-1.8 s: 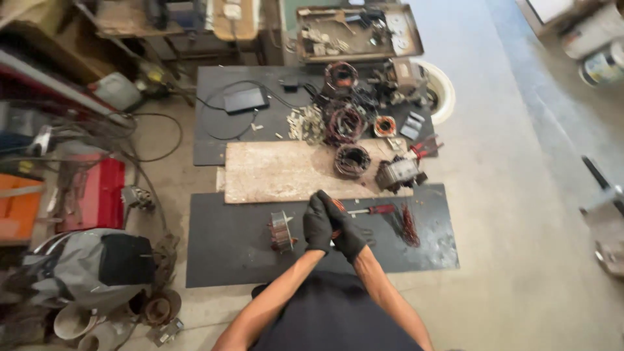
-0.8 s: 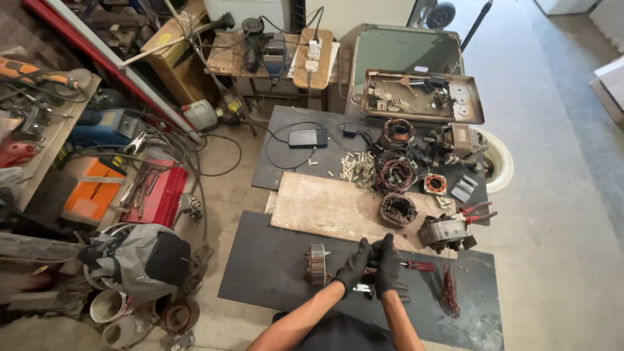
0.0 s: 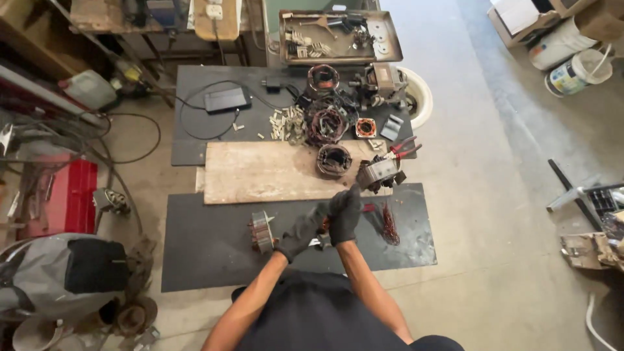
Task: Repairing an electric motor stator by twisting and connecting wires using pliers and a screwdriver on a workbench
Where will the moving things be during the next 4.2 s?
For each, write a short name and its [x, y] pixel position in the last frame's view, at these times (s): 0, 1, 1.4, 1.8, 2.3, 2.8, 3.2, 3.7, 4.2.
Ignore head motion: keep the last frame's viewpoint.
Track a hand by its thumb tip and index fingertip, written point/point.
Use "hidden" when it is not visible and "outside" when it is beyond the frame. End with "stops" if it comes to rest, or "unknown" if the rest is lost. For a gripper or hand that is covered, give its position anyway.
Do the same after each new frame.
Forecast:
small orange copper wire bundle: [326, 223] [333, 220] [334, 242] [333, 236] [341, 240] [333, 233] [332, 248] [333, 235] [331, 250]
left hand: [326, 219]/[325, 203] [325, 201]/[320, 223] [330, 236]/[328, 228] [326, 214]/[322, 225] [335, 220]/[329, 226] [323, 216]/[320, 226] [325, 241]/[326, 224] [327, 208]/[320, 230] [334, 224]/[318, 242]
right hand: [355, 184]/[343, 207] [343, 220]/[347, 193] [345, 242]/[346, 234] [342, 236]/[343, 249] [344, 252]/[344, 234] [346, 236]/[339, 236] [337, 254]/[333, 248] [335, 238]/[340, 250] [343, 244]/[339, 247]

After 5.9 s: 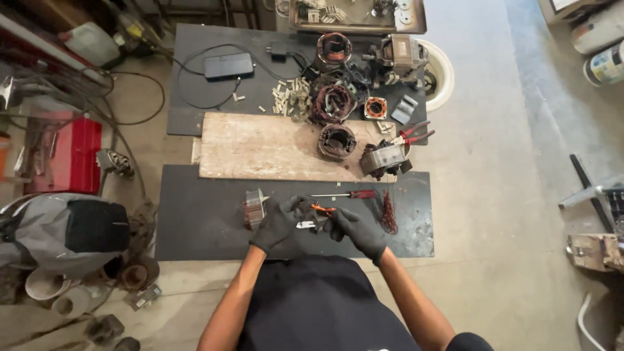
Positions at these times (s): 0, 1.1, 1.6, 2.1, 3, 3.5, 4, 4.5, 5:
small orange copper wire bundle: [323, 210] [313, 197] [297, 205] [295, 193] [292, 210] [295, 203] [297, 204] [301, 202] [296, 217]
left hand: [301, 205]/[308, 199] [285, 209]/[292, 202] [293, 194]/[306, 194] [305, 201]/[308, 175] [280, 213]/[289, 207] [292, 203]/[290, 196] [289, 204]/[285, 203] [292, 202]/[289, 197] [282, 206]/[268, 215]
right hand: [329, 213]/[323, 219] [327, 208]/[318, 210] [307, 218]/[312, 224] [301, 220]/[305, 213] [302, 212]/[298, 207] [308, 209]/[305, 200] [303, 204]/[302, 203] [307, 211]/[307, 207] [307, 212]/[305, 226]

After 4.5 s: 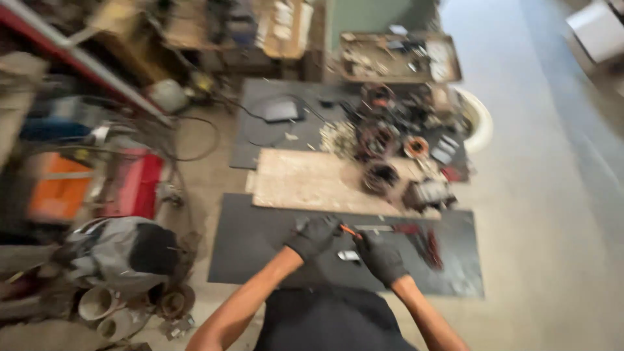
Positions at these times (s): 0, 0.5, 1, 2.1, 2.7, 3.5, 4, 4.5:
small orange copper wire bundle: [350, 231] [351, 241] [350, 239] [343, 238] [341, 237] [356, 234] [340, 242] [345, 250]
left hand: [340, 230]/[337, 226] [340, 229]/[326, 237] [333, 231]/[334, 234] [331, 228]/[325, 236] [346, 220]/[329, 229] [350, 231]/[338, 240] [334, 246]/[336, 240] [340, 244]/[338, 240]
right hand: [357, 238]/[357, 235] [361, 238]/[357, 252] [357, 232]/[364, 255] [349, 247]/[355, 254] [345, 240]/[345, 240] [363, 230]/[355, 233] [354, 250]/[349, 238] [353, 257]/[349, 257]

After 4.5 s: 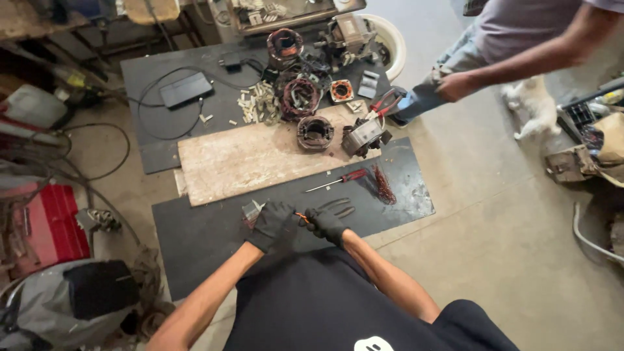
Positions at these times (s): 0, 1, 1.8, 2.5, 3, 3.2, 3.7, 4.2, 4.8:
small orange copper wire bundle: [302, 216] [300, 236] [300, 241] [282, 216] [288, 201] [290, 197] [285, 194] [281, 196] [294, 197]
left hand: [295, 212]/[292, 209] [297, 224]/[302, 223] [301, 222]/[302, 220] [293, 191]/[295, 203] [298, 200]/[304, 200] [303, 199]/[308, 195] [294, 193]/[297, 198] [293, 192]/[294, 197] [291, 202]/[293, 205]
right hand: [312, 220]/[308, 221] [320, 221]/[315, 221] [321, 233]/[328, 237] [298, 219]/[297, 220] [303, 217]/[300, 209] [307, 209]/[307, 220] [297, 205]/[297, 204] [296, 204]/[301, 219] [305, 205]/[308, 218]

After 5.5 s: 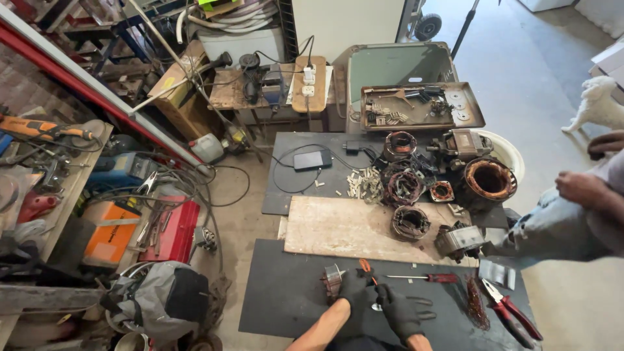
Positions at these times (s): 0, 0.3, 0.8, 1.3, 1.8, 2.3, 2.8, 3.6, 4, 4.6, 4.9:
left hand: [375, 270]/[374, 278] [373, 275]/[368, 275] [370, 275]/[370, 275] [366, 279]/[368, 274] [368, 280]/[370, 276] [367, 276]/[370, 274] [370, 277]/[372, 275] [369, 277]/[371, 277] [369, 277]/[372, 278] [366, 280]/[368, 283] [388, 300]/[387, 292]
right hand: [378, 288]/[376, 288] [371, 288]/[373, 301] [369, 290]/[367, 288] [375, 284]/[373, 298] [375, 284]/[368, 294] [368, 291]/[368, 297] [368, 291]/[369, 299] [368, 297]/[370, 286] [367, 296]/[368, 285] [371, 289]/[370, 304] [373, 264]/[372, 267]

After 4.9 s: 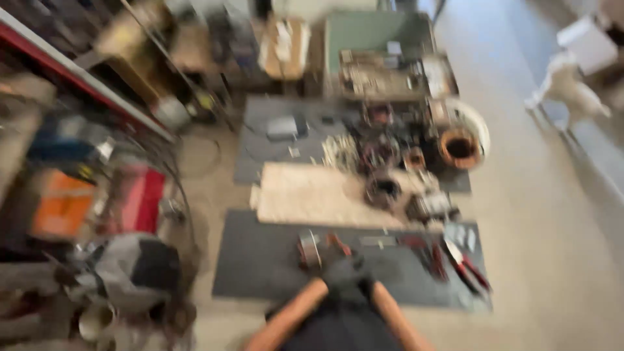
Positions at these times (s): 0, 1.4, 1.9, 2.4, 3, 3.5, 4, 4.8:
small orange copper wire bundle: [338, 244] [348, 253] stops
small gray motor stator: [309, 250] [301, 262] [307, 262] [303, 261] [305, 261] [306, 261] [304, 265] [302, 261]
left hand: [365, 268]/[364, 261] [280, 256]/[277, 260] unknown
right hand: [351, 235]/[349, 239] [331, 263]/[327, 264] [324, 271]/[322, 263] [319, 272]/[317, 264] [319, 275]/[317, 262] [317, 271]/[314, 263] [316, 276]/[313, 268] [310, 267]/[305, 263]

